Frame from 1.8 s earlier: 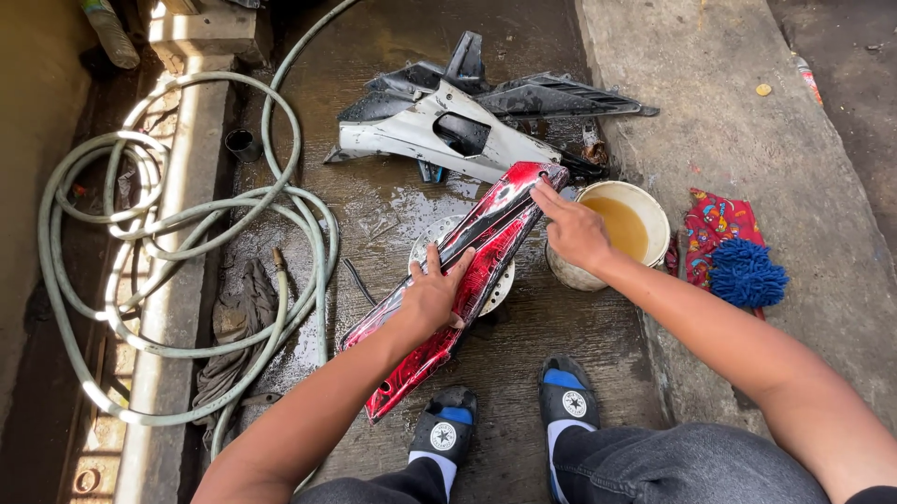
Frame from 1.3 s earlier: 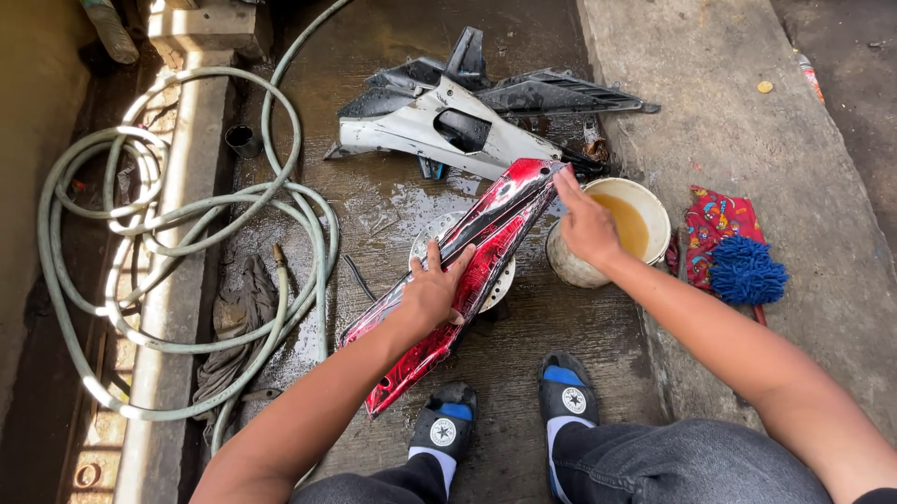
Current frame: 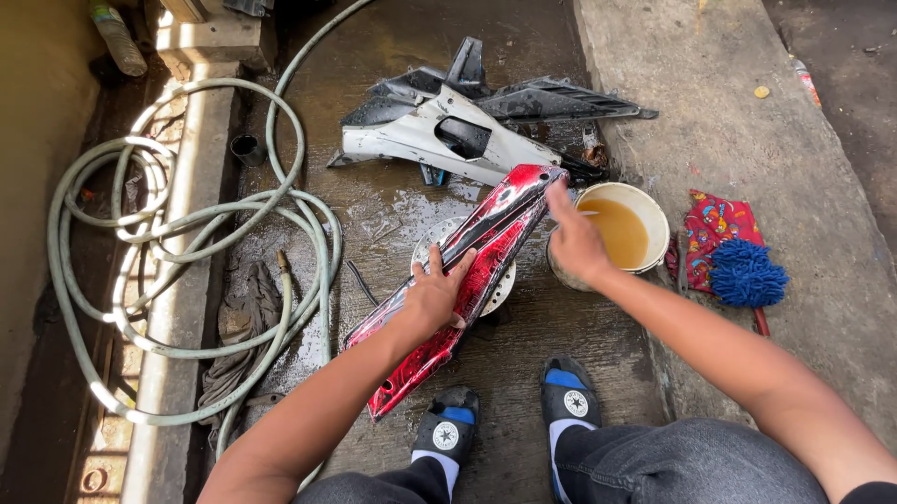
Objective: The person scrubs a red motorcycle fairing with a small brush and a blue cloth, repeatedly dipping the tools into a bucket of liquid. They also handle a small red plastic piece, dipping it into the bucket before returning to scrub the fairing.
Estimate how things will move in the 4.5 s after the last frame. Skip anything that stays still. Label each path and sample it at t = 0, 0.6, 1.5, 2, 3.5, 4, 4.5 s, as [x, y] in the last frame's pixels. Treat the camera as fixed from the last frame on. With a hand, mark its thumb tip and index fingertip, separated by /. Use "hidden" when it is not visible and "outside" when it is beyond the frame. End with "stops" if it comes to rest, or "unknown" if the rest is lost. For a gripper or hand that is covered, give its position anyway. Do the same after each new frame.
right hand: [561, 231]/[547, 182] [556, 227]/[536, 182] [558, 241]/[552, 190] [545, 254]/[541, 199] [569, 218]/[553, 171] [550, 245]/[527, 200] [566, 220]/[553, 171]

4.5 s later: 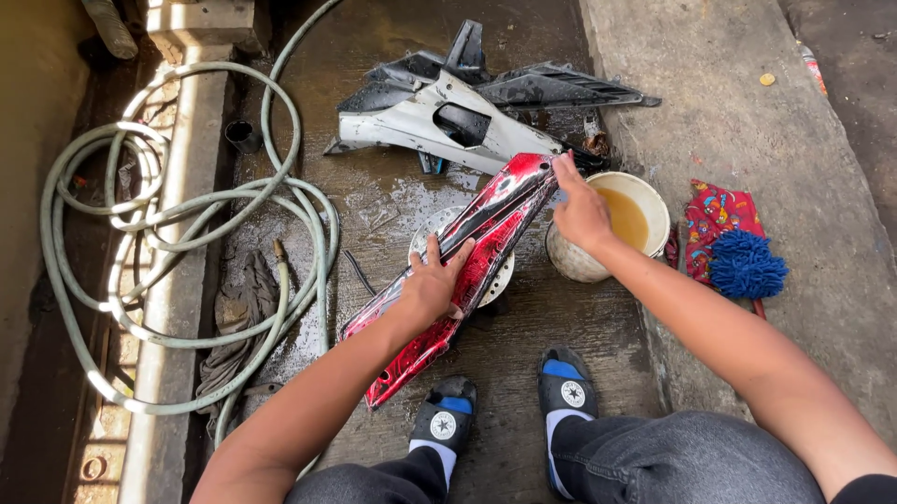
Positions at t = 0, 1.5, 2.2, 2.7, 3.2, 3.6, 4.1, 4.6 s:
right hand: [568, 208]/[556, 158] [558, 240]/[537, 198] [562, 221]/[538, 178] [556, 233]/[529, 190] [555, 231]/[535, 187] [552, 238]/[526, 195] [537, 271]/[504, 239] [556, 241]/[533, 202]

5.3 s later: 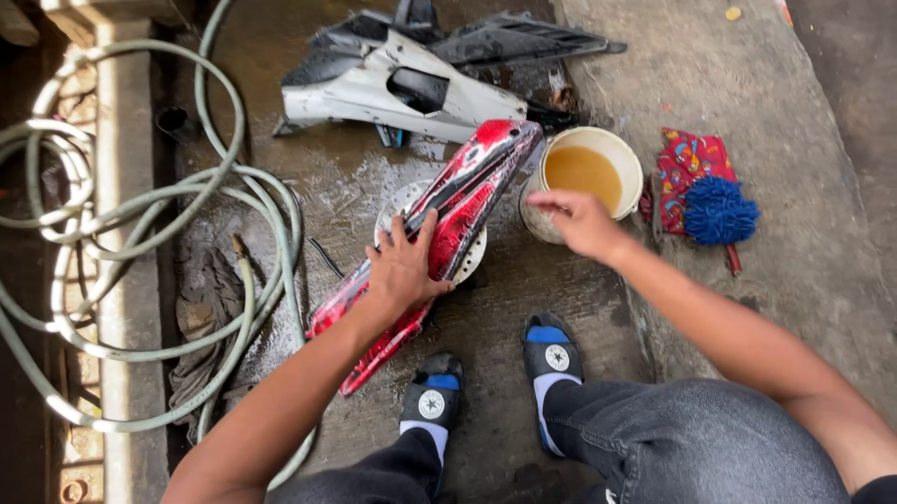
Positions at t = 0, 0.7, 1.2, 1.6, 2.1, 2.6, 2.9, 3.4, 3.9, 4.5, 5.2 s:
red motorcycle fairing: [432, 241] [428, 237] [424, 215] [412, 222] [411, 222] [401, 230] [396, 232] [399, 236] [394, 237] [403, 229] [415, 211]
blue chenille cloth: [719, 211] [719, 211] [715, 202] [714, 181] [571, 187] [577, 200] [570, 150] [430, 182] [439, 173] [423, 189] [305, 278]
left hand: [454, 287]/[430, 207] [439, 298]/[434, 205] [433, 275]/[424, 191] [439, 270]/[426, 189] [438, 273]/[429, 193] [435, 279]/[437, 205] [435, 278]/[436, 207] [432, 279]/[433, 207] [429, 273]/[407, 213] [290, 264]/[261, 258] [285, 275]/[289, 252]
right hand: [553, 220]/[526, 198] [608, 230]/[601, 233] [690, 215]/[726, 185] [701, 191]/[726, 169] [567, 199]/[568, 169] [570, 201]/[567, 178] [565, 165]/[563, 131] [433, 202]/[428, 178] [443, 199]/[439, 169] [439, 209]/[431, 183] [332, 300]/[305, 281]

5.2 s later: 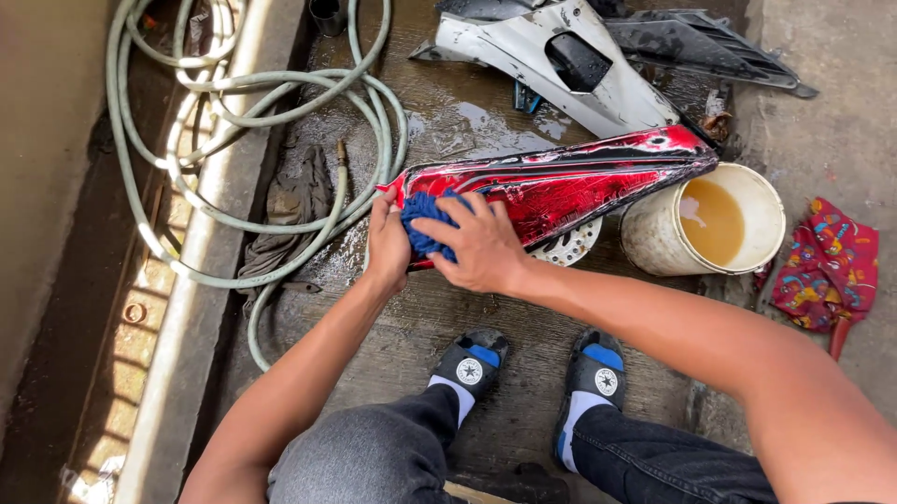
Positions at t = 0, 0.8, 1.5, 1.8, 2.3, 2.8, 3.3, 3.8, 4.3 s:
red motorcycle fairing: [540, 193] [551, 186] [532, 210] [521, 212] [558, 202] [537, 211] [560, 188] [553, 191] [532, 206]
blue chenille cloth: [428, 224] [431, 185] [647, 148] [603, 149] [457, 224] [678, 136] [495, 201] [443, 226] [604, 159]
left hand: [394, 209]/[402, 188] [415, 218]/[425, 207] [431, 222]/[405, 208] [430, 218]/[405, 202] [422, 235]/[410, 225] [437, 234]/[416, 223] [412, 229]/[415, 207] [412, 224]/[418, 201] [440, 209]/[405, 194]
right hand: [434, 252]/[416, 224] [427, 213]/[418, 196] [645, 133]/[660, 123] [590, 162]/[589, 144] [462, 257]/[452, 233] [672, 122]/[676, 115] [488, 233]/[477, 208] [449, 254]/[440, 232] [597, 164]/[604, 144]

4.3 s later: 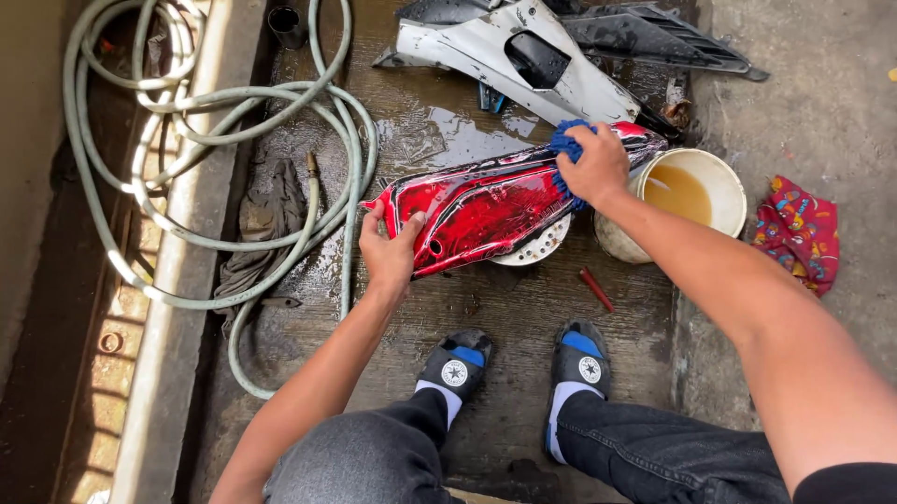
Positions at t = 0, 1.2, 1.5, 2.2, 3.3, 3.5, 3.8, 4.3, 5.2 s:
red motorcycle fairing: [502, 203] [519, 190] [531, 180] [495, 201] [515, 217] [525, 213] [541, 200] [563, 177] [482, 230]
blue chenille cloth: [569, 151] [496, 184] [455, 193] [607, 118] outside outside [858, 335] outside outside
left hand: [411, 213]/[375, 200] [411, 225]/[379, 213] [421, 219]/[387, 205] [403, 226]/[371, 213] [452, 298]/[461, 210] [460, 295]/[469, 209] [492, 244]/[476, 184] [485, 189]/[492, 192] [502, 303]/[552, 192]
right hand: [563, 157]/[568, 137] [476, 211]/[467, 185] [450, 196]/[435, 175] [588, 128]/[591, 106] [771, 268]/[797, 217] [823, 315]/[861, 288] [779, 306]/[835, 284] [575, 330]/[558, 284] [552, 204]/[526, 188]

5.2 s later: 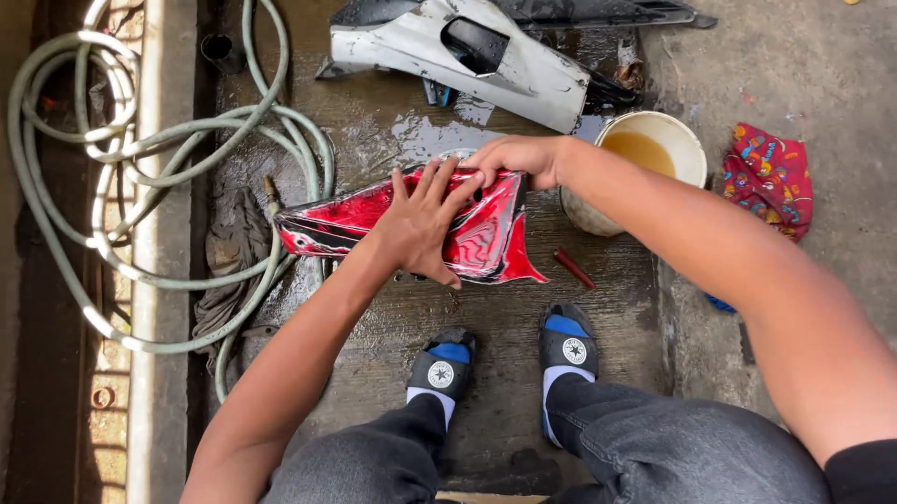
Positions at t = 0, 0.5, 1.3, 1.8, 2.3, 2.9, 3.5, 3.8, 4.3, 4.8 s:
red motorcycle fairing: [413, 221] [401, 210] [403, 213] [398, 214] [405, 200] stops
small red plastic piece: [573, 269] [573, 269] [573, 269] [573, 269] [564, 259] [566, 243] [533, 168] [550, 178] [577, 157] [581, 172]
left hand: [453, 289]/[479, 172] [448, 267]/[479, 166] [453, 283]/[490, 180] [455, 282]/[503, 178] [449, 260]/[500, 160] [477, 272]/[496, 164] [522, 156]/[518, 133] [549, 171]/[540, 158] [579, 135]/[573, 136] [590, 140]/[581, 139]
right hand: [489, 184]/[465, 173] [620, 121]/[616, 125] [511, 217]/[501, 219] [556, 191]/[546, 185] [570, 281]/[570, 267] [576, 256]/[574, 245] [539, 166]/[528, 140] [543, 186]/[548, 163] [638, 142]/[635, 143] [624, 118]/[604, 128]

